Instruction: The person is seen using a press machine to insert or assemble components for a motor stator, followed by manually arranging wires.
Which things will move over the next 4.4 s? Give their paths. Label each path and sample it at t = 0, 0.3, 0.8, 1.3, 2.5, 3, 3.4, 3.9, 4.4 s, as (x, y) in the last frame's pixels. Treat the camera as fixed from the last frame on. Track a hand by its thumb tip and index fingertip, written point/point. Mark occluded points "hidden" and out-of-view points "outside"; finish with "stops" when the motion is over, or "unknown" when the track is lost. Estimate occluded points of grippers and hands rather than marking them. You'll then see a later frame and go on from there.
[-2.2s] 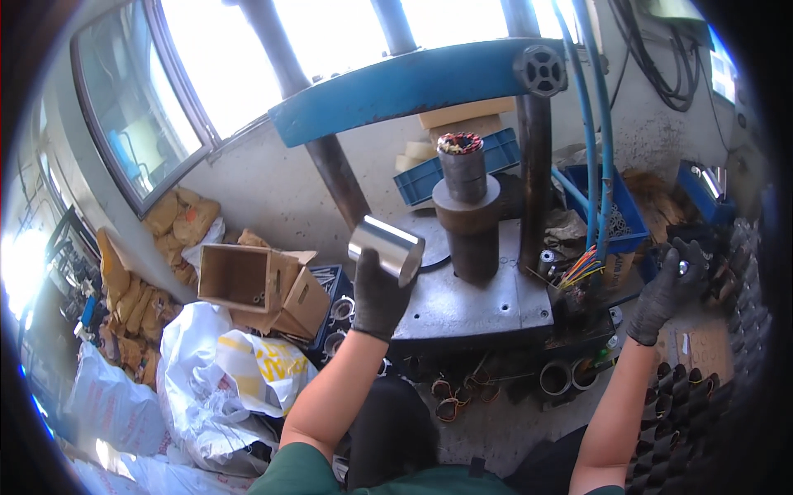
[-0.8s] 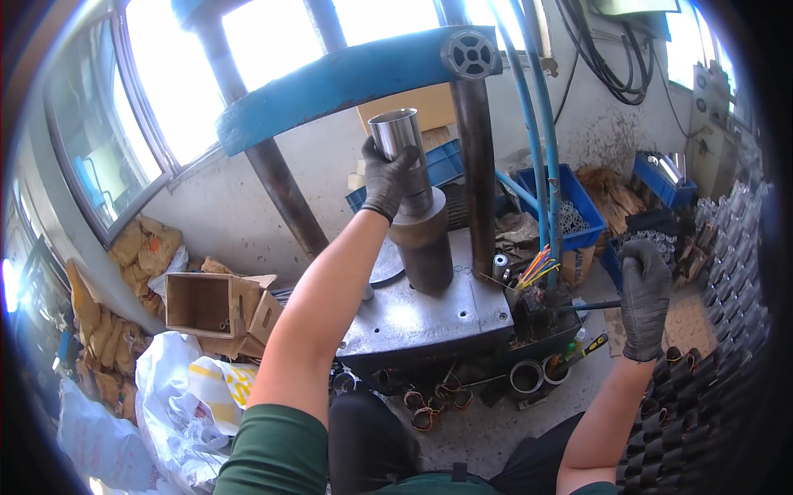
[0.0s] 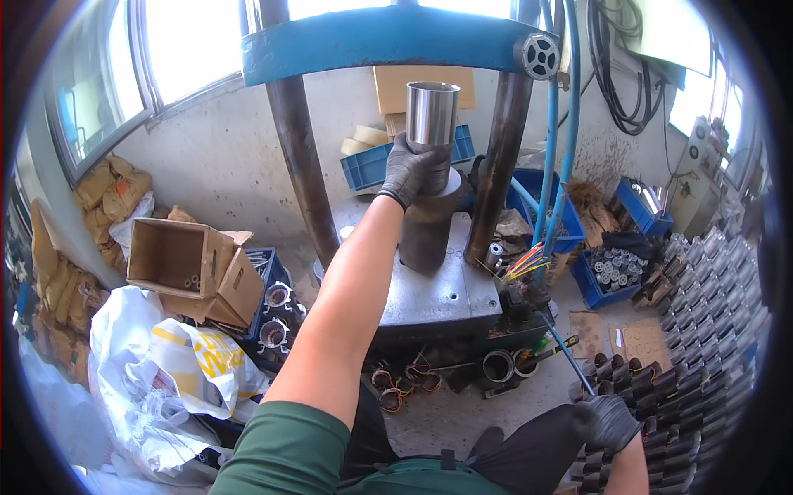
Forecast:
shiny steel motor sleeve: (432, 114) (433, 113) (434, 112) (435, 112) (435, 117) (431, 124) (431, 128) (431, 132) (433, 135)
right hand: (576, 420)/(579, 415) (569, 418)/(580, 419) (571, 416)/(580, 413) (573, 414)/(582, 411) (586, 396)/(584, 388) (569, 412)/(579, 413) (572, 410)/(583, 412) (587, 392)/(584, 379) (585, 404)/(582, 395)

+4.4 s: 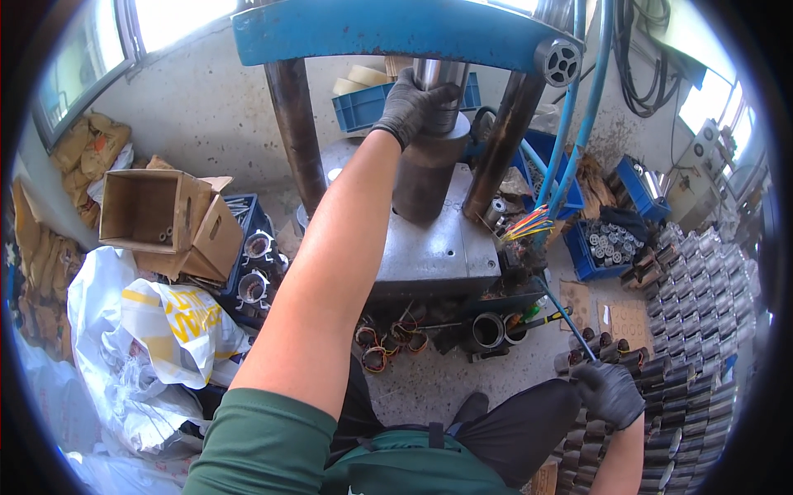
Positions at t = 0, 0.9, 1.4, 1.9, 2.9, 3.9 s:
shiny steel motor sleeve: (441, 75) (441, 77) (441, 77) (441, 77) (438, 79) (378, 226)
dark steel guide cylinder: (442, 120) (442, 120) (442, 120) (442, 120) (442, 119) (411, 259)
blue press lever with ball knob: (566, 318) (567, 318) (568, 317) (569, 317) (590, 276) (579, 304)
right hand: (582, 384)/(579, 375) (580, 385)/(577, 376) (586, 378)/(579, 370) (589, 374)/(585, 365) (642, 231)/(644, 227) (601, 329)/(614, 305)

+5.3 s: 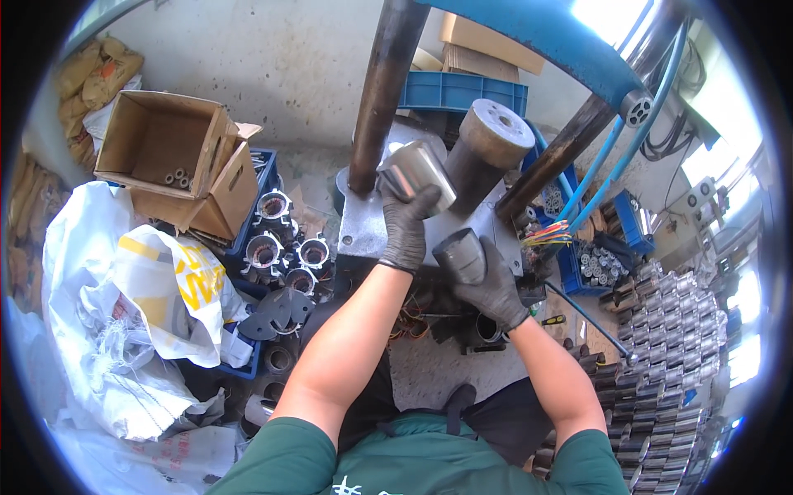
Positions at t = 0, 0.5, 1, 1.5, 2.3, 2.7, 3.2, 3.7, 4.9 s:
shiny steel motor sleeve: (419, 177) (430, 193) (460, 204) (528, 329) (566, 387) hidden hidden hidden hidden
copper-wound stator with lead wires: hidden hidden (462, 196) (536, 329) (570, 386) hidden hidden hidden hidden
dark steel guide cylinder: (460, 256) (535, 124) (516, 117) stops
left hand: (438, 192)/(410, 167) (434, 197)/(433, 189) (481, 239)/(455, 196) (483, 316)/(491, 307) (445, 328)/(453, 318) (467, 311)/(473, 299) (482, 264)/(481, 248) (491, 272)/(487, 254) (506, 283)/(505, 258)
right hand: (455, 287)/(482, 234) (509, 137)/(536, 123) (499, 186)/(513, 172) (543, 342)/(537, 322) (565, 383)/(560, 383) (553, 357)/(548, 357) (446, 349)/(439, 337) (389, 327)/(392, 313) (524, 295)/(515, 265)

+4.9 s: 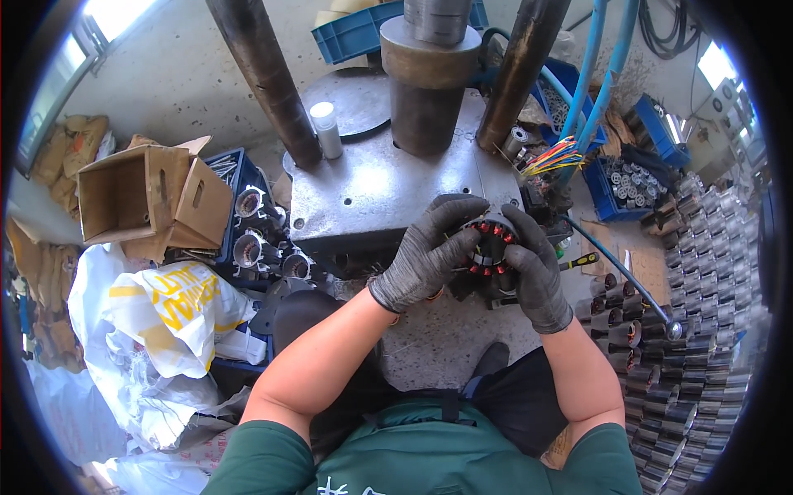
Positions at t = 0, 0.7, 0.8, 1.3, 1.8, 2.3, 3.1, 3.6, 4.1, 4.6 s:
copper-wound stator with lead wires: (488, 246) (478, 245) (483, 242) (487, 236) (477, 224) (473, 223) (445, 207) (427, 189) (433, 195) (454, 215)
thin metal rod: hidden hidden hidden hidden hidden hidden hidden (512, 215) (535, 248) (530, 263)
left hand: (480, 240)/(481, 204) (475, 236)/(473, 200) (484, 250)/(471, 188) (488, 281)/(472, 192) (484, 271)/(454, 182) (482, 266)/(453, 179) (464, 244)/(418, 163) (448, 227)/(393, 153) (460, 228)/(404, 156) (472, 245)/(438, 176)
right hand: (512, 251)/(501, 209) (504, 246)/(493, 206) (510, 241)/(495, 204) (538, 226)/(508, 200) (524, 237)/(512, 212) (505, 250)/(509, 213) (506, 225)/(485, 194) (536, 206)/(524, 198) (528, 248)/(515, 240) (510, 252)/(508, 242)

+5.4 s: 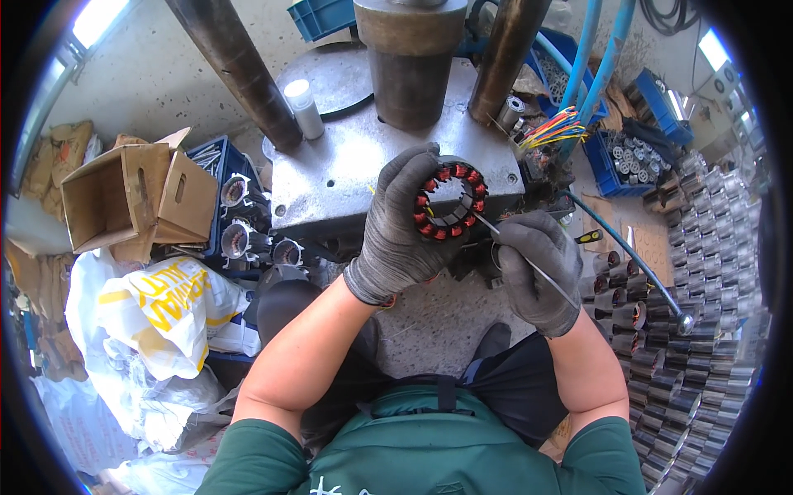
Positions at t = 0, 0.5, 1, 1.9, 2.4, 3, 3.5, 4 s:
copper-wound stator with lead wires: (449, 200) (441, 198) (437, 198) (433, 196) (436, 198) (430, 195) (420, 191) (424, 189)
thin metal rod: (525, 260) (516, 269) (512, 275) (535, 269) (509, 269) (490, 274) (534, 206) hidden
left hand: (471, 236)/(429, 156) (464, 232)/(419, 153) (457, 222)/(414, 155) (457, 225)/(412, 154) (461, 230)/(416, 157) (459, 226)/(410, 153) (451, 219)/(392, 147) (457, 230)/(392, 142)
right hand: (504, 247)/(502, 234) (492, 259)/(493, 246) (488, 265)/(488, 249) (507, 264)/(511, 251) (485, 260)/(487, 248) (469, 268)/(471, 245) (512, 202)/(516, 191) (454, 197)/(460, 156)

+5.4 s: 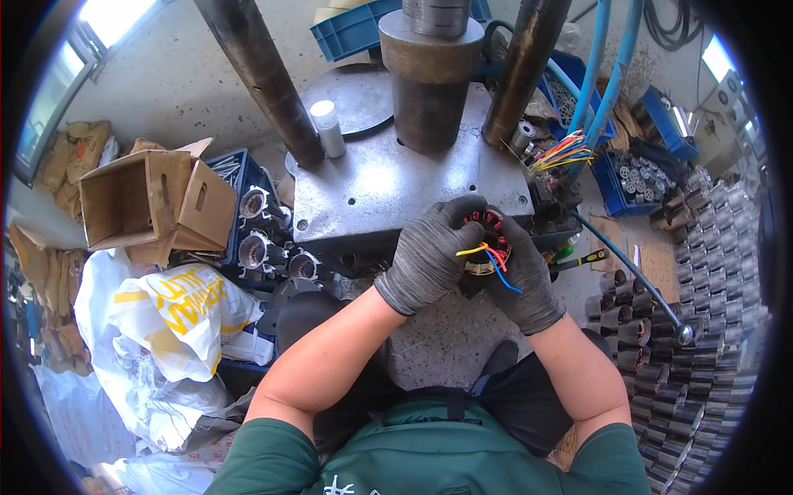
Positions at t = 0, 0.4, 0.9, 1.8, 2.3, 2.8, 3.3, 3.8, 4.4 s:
copper-wound stator with lead wires: (483, 241) (487, 243) (481, 242) (478, 246) (489, 220) (462, 208) (440, 195) (446, 203) (449, 205)
thin metal rod: hidden hidden hidden hidden hidden hidden (534, 197) (538, 232) (537, 241)
left hand: (475, 236)/(485, 212) (476, 256)/(483, 231) (480, 249)/(478, 202) (471, 239)/(466, 207) (496, 261)/(470, 174) (477, 251)/(439, 169) (455, 231)/(412, 159) (468, 232)/(423, 163) (469, 234)/(429, 163)
right hand: (512, 222)/(477, 209) (493, 253)/(477, 211) (495, 254)/(482, 204) (463, 276)/(475, 209) (502, 230)/(481, 194) (488, 219)/(480, 184) (535, 202)/(529, 192) (537, 237)/(545, 224) (527, 243)/(534, 231)

